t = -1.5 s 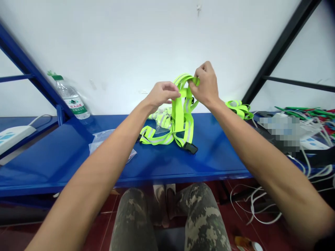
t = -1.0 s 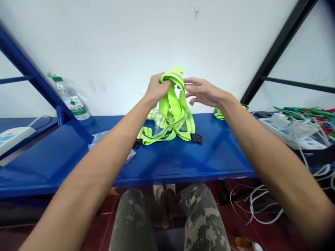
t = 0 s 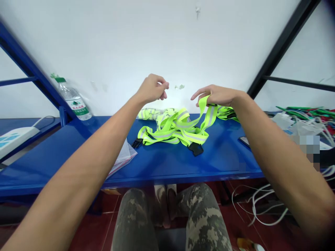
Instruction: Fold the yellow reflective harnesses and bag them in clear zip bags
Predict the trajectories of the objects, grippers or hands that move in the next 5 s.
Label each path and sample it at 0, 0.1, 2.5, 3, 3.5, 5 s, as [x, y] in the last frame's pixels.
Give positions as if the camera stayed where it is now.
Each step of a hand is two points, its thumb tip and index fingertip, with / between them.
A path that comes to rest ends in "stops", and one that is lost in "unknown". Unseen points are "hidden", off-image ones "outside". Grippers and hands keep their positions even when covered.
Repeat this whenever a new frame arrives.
yellow reflective harness with black buckles: [178, 129] [179, 130] [185, 118] [183, 125] [181, 117] [167, 121]
left hand: [172, 93]/[169, 93] [178, 110]/[177, 106] [155, 103]/[148, 94] [171, 92]/[172, 91] [159, 63]/[163, 76] [160, 82]/[159, 75]
right hand: [198, 105]/[192, 100] [194, 107]/[188, 102] [191, 86]/[199, 91] [183, 111]/[181, 105] [181, 107]/[182, 99] [184, 88]/[183, 91]

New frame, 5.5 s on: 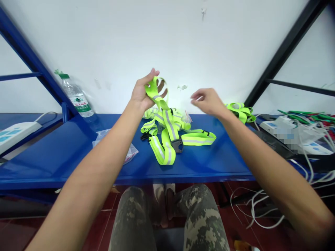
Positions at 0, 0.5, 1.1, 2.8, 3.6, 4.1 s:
yellow reflective harness with black buckles: [169, 127] [170, 120] [174, 120] [170, 127] [172, 120] [187, 123]
left hand: [153, 64]/[158, 72] [155, 72]/[151, 81] [167, 92]/[165, 87] [173, 80]/[173, 86] [147, 78]/[152, 80] [169, 104]/[164, 100]
right hand: [190, 104]/[191, 101] [186, 99]/[186, 98] [193, 87]/[199, 88] [169, 114]/[170, 106] [186, 111]/[189, 106] [209, 70]/[206, 77]

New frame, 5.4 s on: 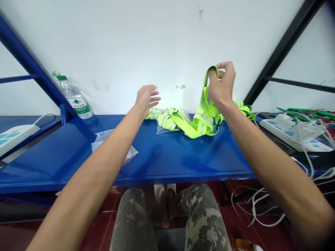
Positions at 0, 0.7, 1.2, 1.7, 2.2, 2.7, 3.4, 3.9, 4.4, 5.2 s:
yellow reflective harness with black buckles: [204, 117] [177, 114] [190, 109] [168, 116] [181, 120] [178, 128] [179, 124] [178, 117] [174, 117] [180, 110]
left hand: [160, 86]/[157, 85] [166, 66]/[165, 64] [174, 110]/[178, 100] [154, 72]/[153, 73] [165, 117]/[168, 110] [173, 100]/[179, 94] [170, 102]/[170, 92] [135, 92]/[136, 92] [140, 45]/[148, 46] [140, 55]/[141, 56]
right hand: [212, 66]/[216, 67] [192, 125]/[191, 117] [185, 82]/[188, 90] [190, 126]/[192, 121] [199, 87]/[200, 91] [186, 113]/[183, 97] [190, 114]/[190, 99] [251, 80]/[246, 83] [207, 132]/[204, 136] [180, 105]/[185, 105]

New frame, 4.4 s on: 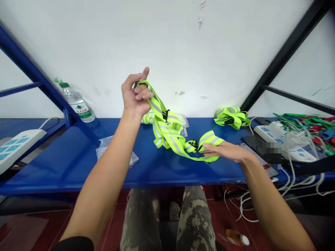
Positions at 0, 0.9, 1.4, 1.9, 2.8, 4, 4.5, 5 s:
yellow reflective harness with black buckles: [172, 134] [177, 127] [188, 117] [187, 123] [181, 126] [185, 126] [193, 136] [191, 145]
left hand: [141, 71]/[148, 70] [141, 78]/[142, 78] [136, 103]/[131, 100] [187, 124]/[190, 117] [182, 95]/[187, 81] [137, 87]/[137, 89] [179, 147]/[181, 141] [160, 107]/[158, 104]
right hand: [201, 147]/[198, 149] [177, 122]/[182, 121] [212, 59]/[212, 67] unknown

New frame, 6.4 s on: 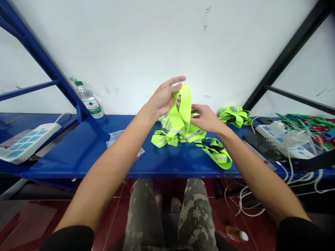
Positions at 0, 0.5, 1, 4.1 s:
yellow reflective harness with black buckles: [184, 127] [186, 113] [205, 101] [178, 127]
left hand: [183, 86]/[185, 81] [167, 89]/[169, 80] [164, 90]/[163, 94] [165, 87]/[164, 86]
right hand: [182, 116]/[181, 114] [217, 75]/[220, 72] [235, 61]/[234, 67] [229, 96]/[230, 95]

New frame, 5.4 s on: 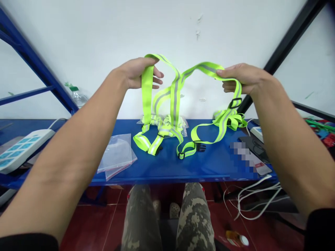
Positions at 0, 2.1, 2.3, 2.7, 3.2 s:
yellow reflective harness with black buckles: [179, 108] [203, 87] [193, 96] [177, 122] [175, 127]
left hand: [159, 63]/[161, 69] [178, 134]/[178, 131] [167, 134]/[170, 135] [155, 130]/[161, 130] [168, 143]/[166, 134]

